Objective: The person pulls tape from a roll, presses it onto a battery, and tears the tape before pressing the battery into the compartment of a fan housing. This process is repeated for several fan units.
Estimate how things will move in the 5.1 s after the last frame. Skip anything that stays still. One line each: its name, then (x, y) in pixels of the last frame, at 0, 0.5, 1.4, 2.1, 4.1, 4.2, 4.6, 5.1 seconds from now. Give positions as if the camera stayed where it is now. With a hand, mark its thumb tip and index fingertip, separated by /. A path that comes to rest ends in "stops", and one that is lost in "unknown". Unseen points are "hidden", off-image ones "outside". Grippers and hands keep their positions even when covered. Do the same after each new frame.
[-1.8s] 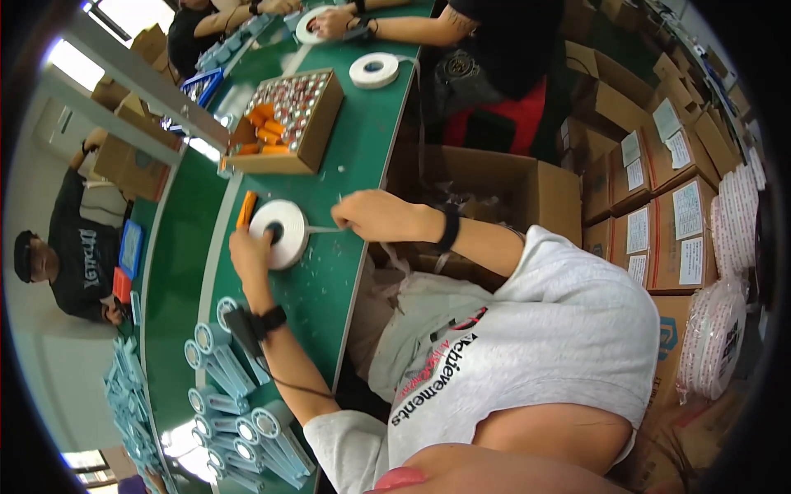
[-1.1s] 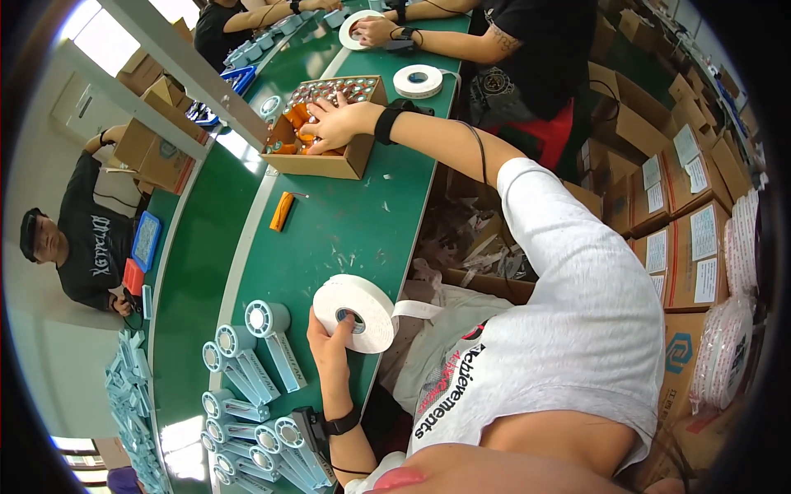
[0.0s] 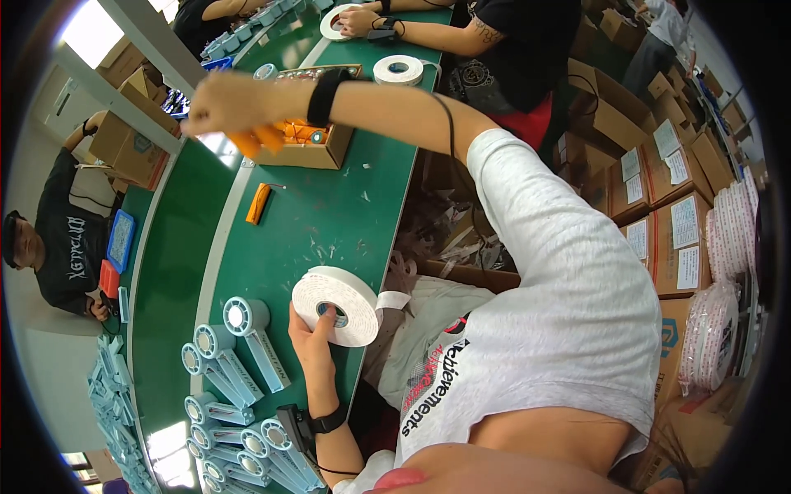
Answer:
orange battery with wire: (269, 138) (351, 196) stops
orange battery with wire: (245, 142) (256, 215) stops
handful of orange batteries: hidden hidden hidden (275, 128) (282, 181) stops
right hand: (193, 135)/(220, 126) (325, 126)/(281, 124) (296, 145)/(276, 130) (288, 143)/(272, 137) (283, 137)/(268, 108) (289, 138)/(283, 115) (290, 140)/(291, 125) (289, 137)/(286, 123)

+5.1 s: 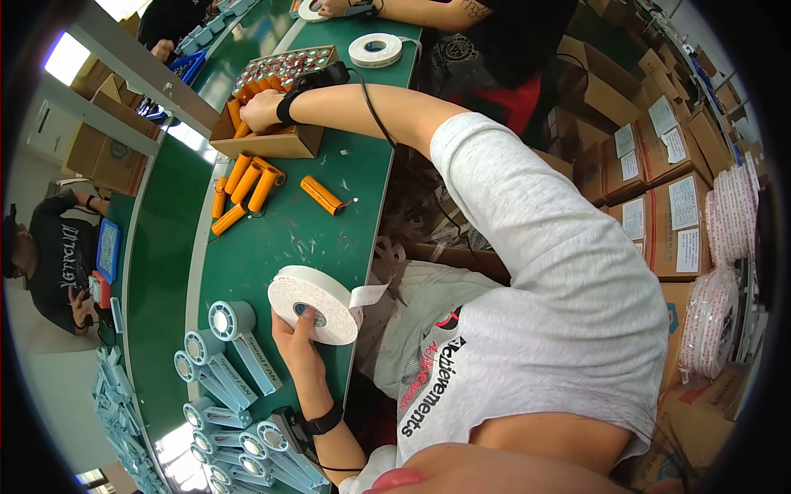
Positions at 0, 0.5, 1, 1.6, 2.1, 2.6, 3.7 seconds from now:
white foam tape roll: (314, 307) (313, 308) (311, 309) (281, 327) (256, 317) (247, 318) (290, 262)
orange battery with wire: (321, 195) (321, 195) (321, 195) (337, 194) (344, 274) (395, 200) (309, 147)
handful of orange batteries: (245, 125) (189, 133) (263, 230) (260, 244) stops
right hand: (254, 135)/(251, 119) (214, 143)/(201, 124) (259, 218)/(232, 201) (335, 190)/(316, 196) (339, 315)/(335, 302) (390, 222)/(384, 215) (282, 116)/(270, 97)

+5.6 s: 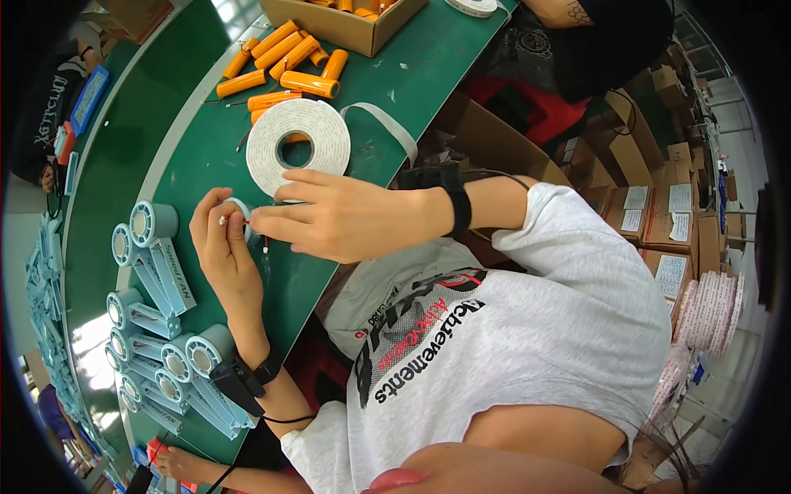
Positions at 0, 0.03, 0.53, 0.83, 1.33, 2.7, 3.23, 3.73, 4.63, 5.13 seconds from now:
white foam tape roll: (298, 149) (298, 149) (298, 149) (298, 149) (298, 149) (251, 176) (309, 191) (284, 161) stops
light blue fan housing: (248, 224) (250, 221) (225, 167) (120, 161) outside stops
light blue fan housing: (162, 249) (162, 249) (162, 249) (162, 249) (162, 249) (162, 249) (162, 249) (171, 249) (295, 273) (273, 283)
orange battery with wire: hidden hidden (248, 155) (256, 97) outside outside outside hidden hidden hidden
orange battery with wire: (309, 84) (309, 84) (283, 80) (266, 78) (358, 60) (443, 95) outside (439, 76) (330, 250) (322, 250)
left hand: (232, 210)/(238, 206) (232, 210)/(238, 205) (186, 197)/(188, 143) (125, 146)/(109, 138) (384, 36)/(370, 25) (238, 178)/(215, 120) (296, 183)/(306, 115) (171, 221)/(136, 176) (291, 287)/(282, 267) (262, 274)/(258, 271)
right hand: (296, 241)/(276, 227) (298, 242)/(280, 228) (335, 88)/(334, 81) (335, 72)/(331, 55) (428, 61)/(421, 30) (481, 70)/(447, 87) outside (471, 92)/(469, 57) (356, 260)/(347, 255) (338, 276)/(319, 284)

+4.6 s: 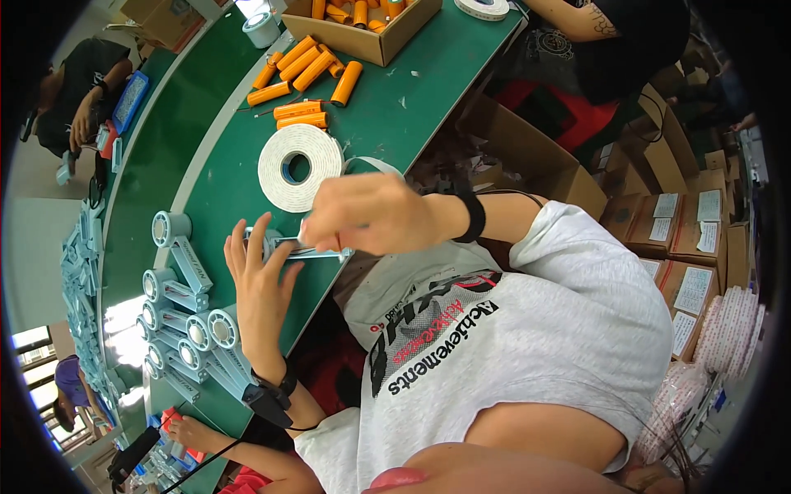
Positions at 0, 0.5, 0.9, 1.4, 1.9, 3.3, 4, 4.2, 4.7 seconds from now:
white foam tape roll: (300, 167) (300, 167) (300, 167) (300, 167) (300, 167) (193, 195) (271, 165) (293, 174) (298, 169)
light blue fan housing: (288, 248) (264, 247) (265, 251) (296, 234) (165, 138) (231, 51) stops
light blue fan housing: (232, 343) (232, 343) (232, 343) (232, 343) (232, 343) (232, 343) (232, 343) (232, 343) (249, 339)
orange battery with wire: (309, 230) (314, 228) (316, 228) (318, 227) hidden (251, 18) stops
orange battery with wire: (347, 83) (347, 83) (347, 83) (347, 83) (343, 93) (447, 109) (300, 101) outside (394, 104)
left hand: (294, 266)/(287, 248) (271, 253)/(267, 250) (258, 248)/(253, 240) (262, 265)/(261, 211) (159, 147)/(151, 153) (179, 201)/(151, 194) (255, 168)/(220, 128) (284, 168)/(255, 127) (243, 329)/(225, 282)
right hand: (328, 238)/(315, 231) (324, 255)/(304, 257) (303, 266)/(284, 257) (330, 224)/(320, 205) (370, 80)/(353, 65) (427, 124)/(425, 121) (279, 69)/(264, 85) outside (406, 118)/(395, 88)

